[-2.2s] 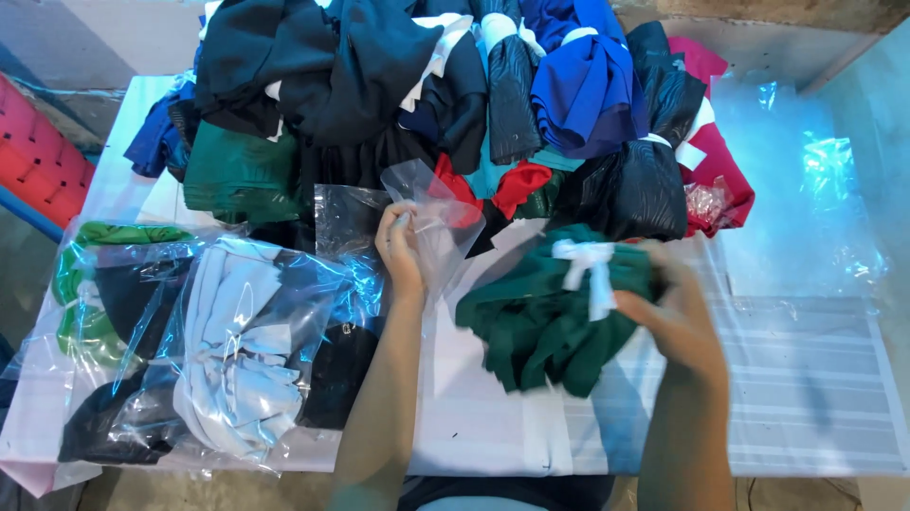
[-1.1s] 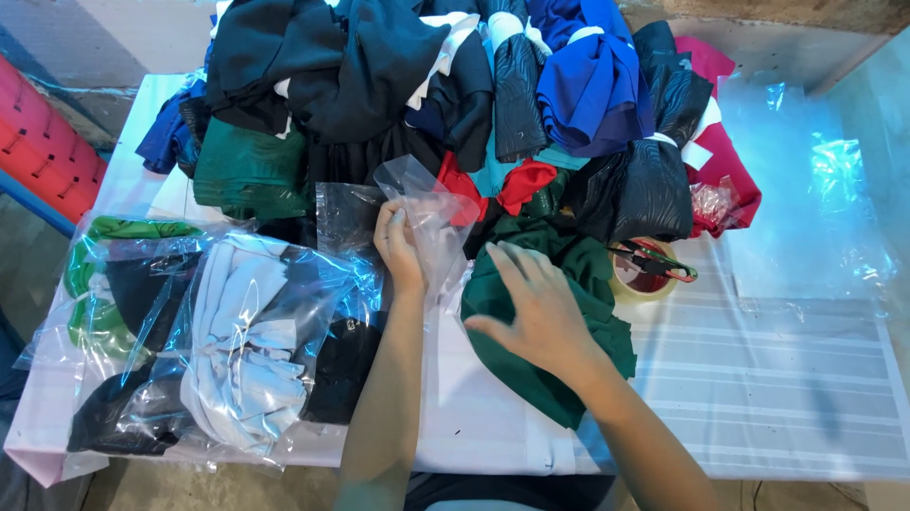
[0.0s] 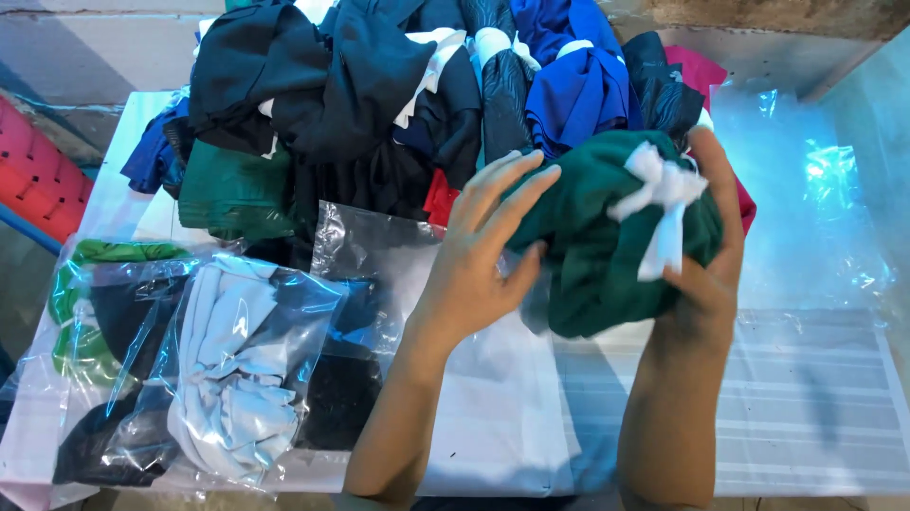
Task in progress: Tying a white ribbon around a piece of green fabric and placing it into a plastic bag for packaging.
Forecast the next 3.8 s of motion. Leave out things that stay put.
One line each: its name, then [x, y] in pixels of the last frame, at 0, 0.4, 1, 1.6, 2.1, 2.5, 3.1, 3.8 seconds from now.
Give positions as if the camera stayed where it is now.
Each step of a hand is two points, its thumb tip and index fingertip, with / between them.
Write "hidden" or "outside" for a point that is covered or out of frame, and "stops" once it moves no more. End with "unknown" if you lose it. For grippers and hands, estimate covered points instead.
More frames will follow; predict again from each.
dark green fabric bundle tied with white ribbon: [614, 231] [522, 232] [633, 206] [483, 233] [477, 247] [659, 192] [684, 187] [667, 195]
clear plastic bag: [405, 291] [405, 291] [405, 291] [405, 291] [405, 291] [405, 291] [424, 279] [434, 286]
left hand: [543, 237]/[556, 173] [505, 220]/[485, 175] [540, 236]/[498, 153] [478, 211]/[478, 176] [438, 188]/[419, 163] [544, 342]/[519, 313] [503, 291]/[490, 271] [503, 306]/[501, 309]
right hand: [649, 253]/[695, 135] [551, 272]/[576, 180] [683, 188]/[723, 161] [547, 237]/[562, 200] [459, 314]/[510, 172] [659, 191]/[652, 152] [695, 201]/[691, 159] [658, 214]/[667, 147]

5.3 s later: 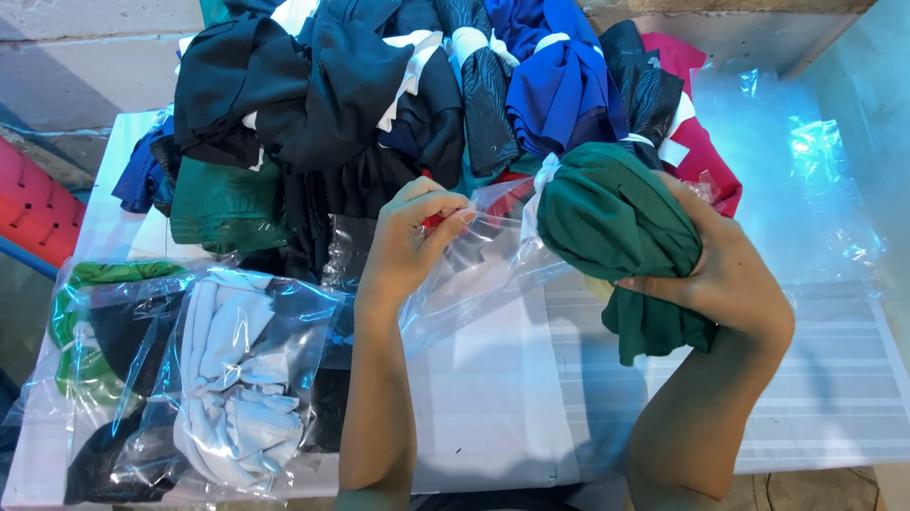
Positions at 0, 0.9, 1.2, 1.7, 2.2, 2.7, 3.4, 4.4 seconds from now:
dark green fabric bundle tied with white ribbon: [626, 238] [602, 273] [595, 259] [575, 265] [520, 239] [488, 243] [504, 234] [498, 220]
clear plastic bag: [448, 263] [423, 246] [424, 249] [433, 267] [385, 181] [428, 117] [466, 156] [500, 186]
left hand: [470, 213]/[474, 212] [453, 187]/[449, 211] [487, 212]/[489, 202] [507, 269]/[516, 185] [543, 280]/[564, 248] [468, 173]/[424, 161] [460, 169]/[466, 173] [493, 216]/[477, 177]
right hand: [620, 284]/[640, 173] [628, 309]/[601, 231] [613, 295]/[598, 209] [560, 291]/[562, 200] [528, 247]/[519, 176] [490, 261]/[498, 179] [519, 198]/[535, 138] [504, 216]/[529, 148]

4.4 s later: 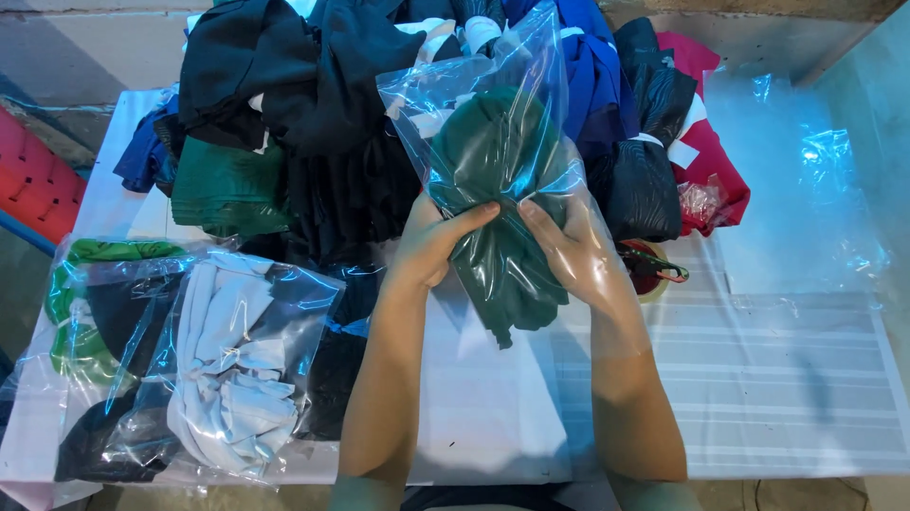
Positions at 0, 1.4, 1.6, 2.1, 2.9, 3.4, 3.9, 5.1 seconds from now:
dark green fabric bundle tied with white ribbon: [500, 213] [539, 247] [519, 239] [496, 276] [495, 274] [487, 317] [487, 321] [492, 332]
clear plastic bag: [505, 177] [568, 211] [554, 192] [496, 242] [503, 238] [489, 295] [490, 302] [492, 315]
left hand: [495, 208]/[480, 169] [504, 250]/[495, 169] [491, 198]/[497, 215] [486, 251]/[472, 208] [479, 234]/[480, 201] [457, 245]/[466, 232] [452, 230]/[462, 224] [447, 231]/[449, 209]
right hand: [507, 207]/[535, 140] [644, 175]/[610, 175] [649, 183]/[593, 152] [511, 267]/[512, 194] [529, 246]/[528, 226] [521, 256]/[517, 242] [543, 233]/[538, 231] [542, 242]/[539, 228]

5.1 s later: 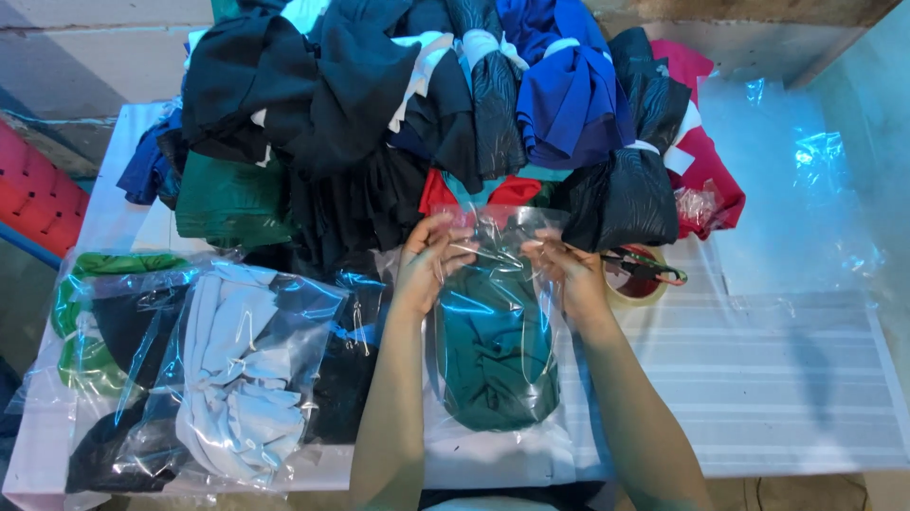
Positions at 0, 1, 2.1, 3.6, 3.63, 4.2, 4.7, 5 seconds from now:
dark green fabric bundle tied with white ribbon: [495, 341] [502, 348] [498, 306] [498, 339] [498, 340] [497, 345] [499, 344] [507, 341]
clear plastic bag: [495, 324] [502, 334] [496, 292] [496, 322] [496, 323] [497, 328] [499, 330] [504, 320]
left hand: [449, 242]/[451, 220] [453, 249]/[466, 239] [484, 266]/[465, 229] [468, 257]/[467, 252] [466, 253]/[468, 249] [442, 241]/[453, 231] [442, 247]/[445, 224] [414, 237]/[416, 217]
right hand: [543, 251]/[539, 237] [544, 258]/[538, 249] [498, 304]/[509, 253] [529, 249]/[524, 243] [530, 250]/[528, 242] [542, 251]/[541, 241] [550, 244]/[552, 231] [557, 241]/[560, 230]

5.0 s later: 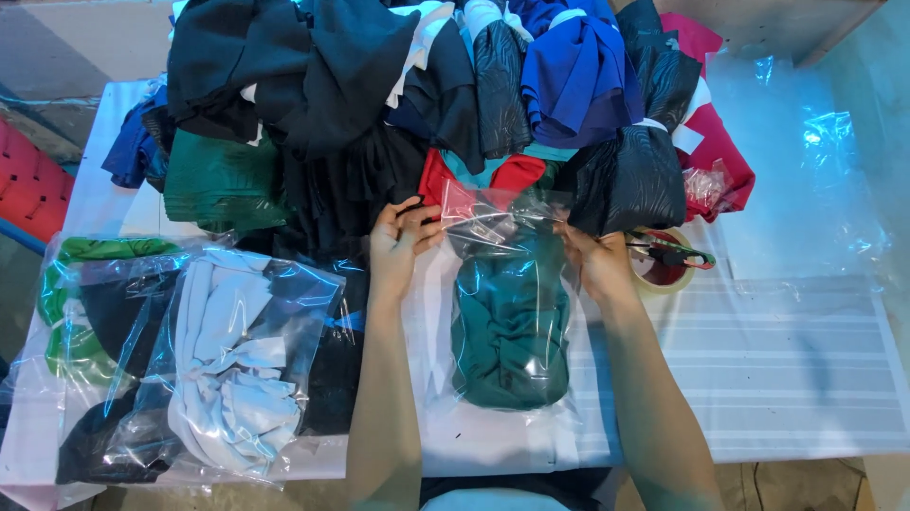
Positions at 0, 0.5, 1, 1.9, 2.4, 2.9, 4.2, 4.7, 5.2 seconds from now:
clear plastic bag: [508, 305] [500, 306] [502, 320] stops
left hand: [416, 219]/[417, 199] [437, 224]/[425, 197] [441, 233]/[437, 209] [424, 224]/[447, 227] [512, 260]/[518, 253] [504, 247]/[500, 242] [503, 243]/[491, 239] [502, 244]/[488, 234] [463, 235]/[472, 228]
right hand: [562, 224]/[566, 213] [558, 226]/[561, 216] [555, 234]/[555, 223] [571, 237]/[548, 231] [566, 245]/[537, 228] [533, 240]/[531, 237] [524, 242]/[521, 228] [524, 247]/[518, 227] [535, 231]/[531, 218]

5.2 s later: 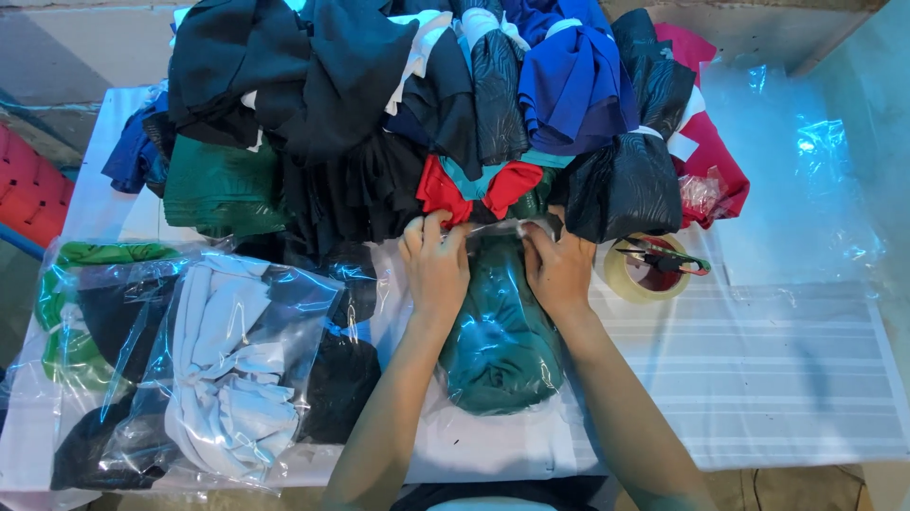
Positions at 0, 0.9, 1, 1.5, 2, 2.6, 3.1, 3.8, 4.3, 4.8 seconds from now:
left hand: [457, 238]/[466, 230] [430, 241]/[430, 252] [432, 239]/[432, 250] [447, 245]/[433, 245] [448, 242]/[434, 244] [458, 242]/[445, 242] [490, 261]/[487, 239] [490, 265]/[480, 238] [491, 266]/[486, 233] [494, 263]/[466, 243]
right hand: [529, 234]/[525, 220] [545, 241]/[532, 235] [542, 243]/[529, 237] [538, 241]/[548, 234] [545, 243]/[561, 248] [554, 241]/[564, 241] [506, 260]/[509, 224] [498, 259]/[508, 230] [506, 247]/[511, 235] [511, 244]/[523, 230]

